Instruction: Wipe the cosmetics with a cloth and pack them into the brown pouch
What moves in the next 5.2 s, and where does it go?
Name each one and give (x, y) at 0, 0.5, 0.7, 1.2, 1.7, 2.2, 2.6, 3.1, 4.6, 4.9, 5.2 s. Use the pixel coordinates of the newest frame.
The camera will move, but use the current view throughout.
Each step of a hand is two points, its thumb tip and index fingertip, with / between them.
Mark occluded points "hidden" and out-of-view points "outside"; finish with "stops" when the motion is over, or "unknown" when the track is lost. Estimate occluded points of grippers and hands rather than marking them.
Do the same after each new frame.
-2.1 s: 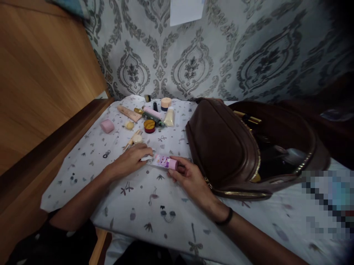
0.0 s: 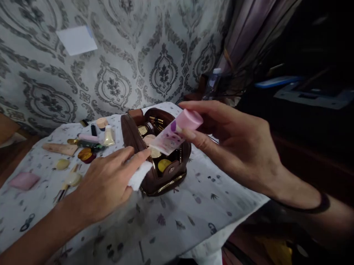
white wiping cloth: (139, 176) (135, 180) (135, 178) (123, 187) (99, 194) (74, 178) hidden hidden (102, 200) (98, 201) (66, 206)
pink tube with purple print: (175, 133) (164, 156) (160, 164) stops
dark green bottle with green cap: (88, 145) (88, 145) (88, 145) (88, 145) (88, 145) (88, 145) (88, 145) (93, 145) (72, 211) (77, 211) (84, 207)
left hand: (120, 179)/(152, 152) (121, 178)/(146, 153) (121, 177)/(147, 152) (107, 191)/(133, 158) (86, 202)/(109, 173) (77, 175)/(83, 171) (78, 149)/(87, 142) (87, 148)/(87, 142) (91, 203)/(106, 185) (89, 203)/(100, 189) (58, 212)/(72, 190)

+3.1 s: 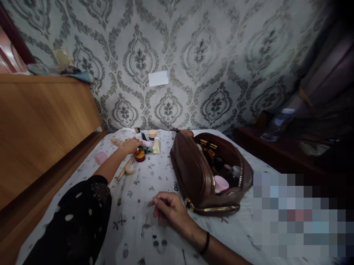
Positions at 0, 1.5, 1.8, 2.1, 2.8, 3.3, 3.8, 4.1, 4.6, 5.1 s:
white wiping cloth: hidden (156, 194) (148, 194) (127, 187) (122, 186) hidden hidden hidden hidden hidden
dark green bottle with green cap: (144, 149) (135, 192) (137, 194) (140, 193) (138, 191) (137, 192) (141, 190) (141, 191) (140, 190) (145, 192)
left hand: (140, 150)/(141, 145) (149, 192)/(160, 184) (143, 192)/(151, 186) (122, 189)/(133, 177) (114, 186)/(125, 176) (154, 201)/(153, 191) (128, 185)/(131, 181) (128, 179)/(129, 184) (127, 175)/(123, 185) (149, 187)/(146, 192)
right hand: (150, 197)/(151, 210) (152, 197)/(154, 194) (151, 199)/(152, 195) (151, 198)/(151, 193) (151, 200)/(151, 194) (153, 202)/(154, 201) (153, 198)/(151, 190) (155, 202)/(149, 192) (152, 199)/(151, 195) (152, 199)/(152, 198)

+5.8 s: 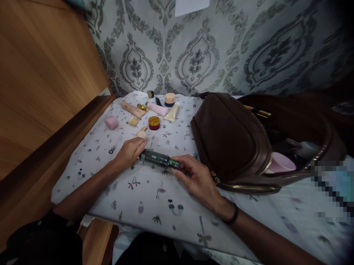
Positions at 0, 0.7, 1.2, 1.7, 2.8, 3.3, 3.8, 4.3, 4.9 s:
white wiping cloth: hidden hidden hidden hidden hidden (165, 161) (144, 149) (140, 151) (153, 166)
dark green bottle with green cap: (160, 159) (150, 157) (161, 158) (160, 158) (164, 155) (170, 161) (162, 156) (164, 152) (179, 149)
left hand: (146, 143)/(140, 151) (182, 167)/(176, 164) (145, 143)/(142, 151) (144, 140)/(141, 148) (150, 140)/(150, 145) (169, 166)/(171, 151) (145, 133)/(151, 143) (148, 136)/(144, 144) (162, 145)/(158, 155)
right hand: (172, 168)/(169, 160) (174, 168)/(174, 168) (171, 169)/(171, 158) (172, 169)/(172, 163) (174, 166)/(177, 164) (176, 162)/(181, 171) (177, 161)/(179, 168) (180, 161)/(181, 153) (181, 150)/(178, 148)

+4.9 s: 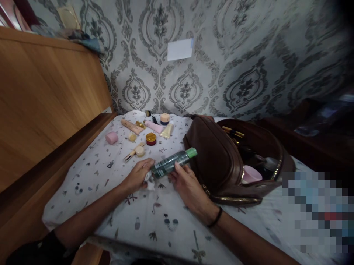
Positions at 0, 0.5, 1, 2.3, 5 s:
white wiping cloth: (149, 179) (150, 170) (148, 187) (238, 194) (217, 186)
dark green bottle with green cap: (173, 163) (168, 193) (166, 190) (250, 138) (228, 141)
left hand: (158, 159)/(154, 168) (157, 165)/(159, 166) (169, 167)/(162, 178) (223, 182)/(266, 171) (210, 189)/(230, 178)
right hand: (174, 163)/(172, 162) (157, 182)/(161, 190) (169, 204)/(168, 190) (254, 141)/(258, 127) (237, 144)/(233, 140)

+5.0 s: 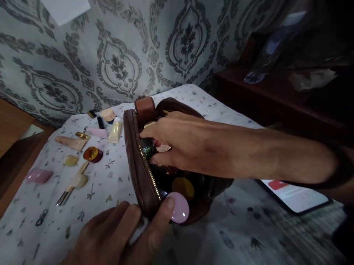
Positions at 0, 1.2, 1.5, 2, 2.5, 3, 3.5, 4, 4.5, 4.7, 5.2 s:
white wiping cloth: (138, 230) (106, 236) (69, 189) (67, 159) (68, 185) (86, 202) (93, 208) (93, 196) (89, 213) (84, 210) (88, 201)
dark green bottle with green cap: (148, 148) (145, 140) stops
small jar with pale yellow lid: (70, 160) (70, 160) (70, 160) (74, 167) (79, 175) (100, 193) (107, 199) (100, 196) (101, 201) (98, 199) (101, 195)
left hand: (134, 234)/(155, 206) (105, 227)/(112, 209) (66, 185)/(72, 176) (70, 161)/(69, 153) (63, 175)/(80, 163) (81, 195)/(93, 180) (87, 207)/(102, 195) (97, 202)/(99, 191) (92, 209)/(97, 202) (86, 213)/(95, 197) (96, 205)/(100, 187)
right hand: (153, 155)/(146, 151) (107, 226)/(113, 222) outside (81, 223)/(93, 226) (88, 215)/(89, 196) (90, 208)/(100, 192) (103, 202)/(103, 194) (96, 213)/(96, 197) (92, 218)/(94, 197) (86, 219)/(94, 196) (86, 216)/(98, 189)

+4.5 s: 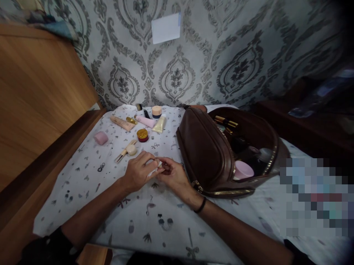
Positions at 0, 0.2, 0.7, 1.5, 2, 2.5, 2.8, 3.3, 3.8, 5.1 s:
white wiping cloth: (154, 169) (152, 166) (152, 162) (157, 162) (155, 165) (152, 159) (150, 162) (152, 160) (152, 161) (151, 163)
small jar with pale yellow lid: (160, 166) (159, 163) (161, 162) (161, 161) (161, 168) (158, 163) (156, 163) (160, 159) (160, 158) (163, 160)
left hand: (161, 167)/(158, 166) (159, 167)/(157, 161) (162, 165)/(159, 156) (155, 163)/(162, 155) (157, 163)/(162, 161) (153, 156)/(156, 159) (152, 154)/(151, 162) (166, 167)/(158, 154) (161, 163)/(161, 158) (157, 161)/(160, 152)
right hand: (155, 175)/(155, 162) (154, 172)/(156, 160) (155, 170)/(160, 156) (155, 169)/(155, 156) (155, 172)/(154, 166) (154, 172)/(158, 152) (154, 170)/(154, 156) (165, 159)/(159, 149) (162, 159)/(159, 151) (162, 161)/(163, 158)

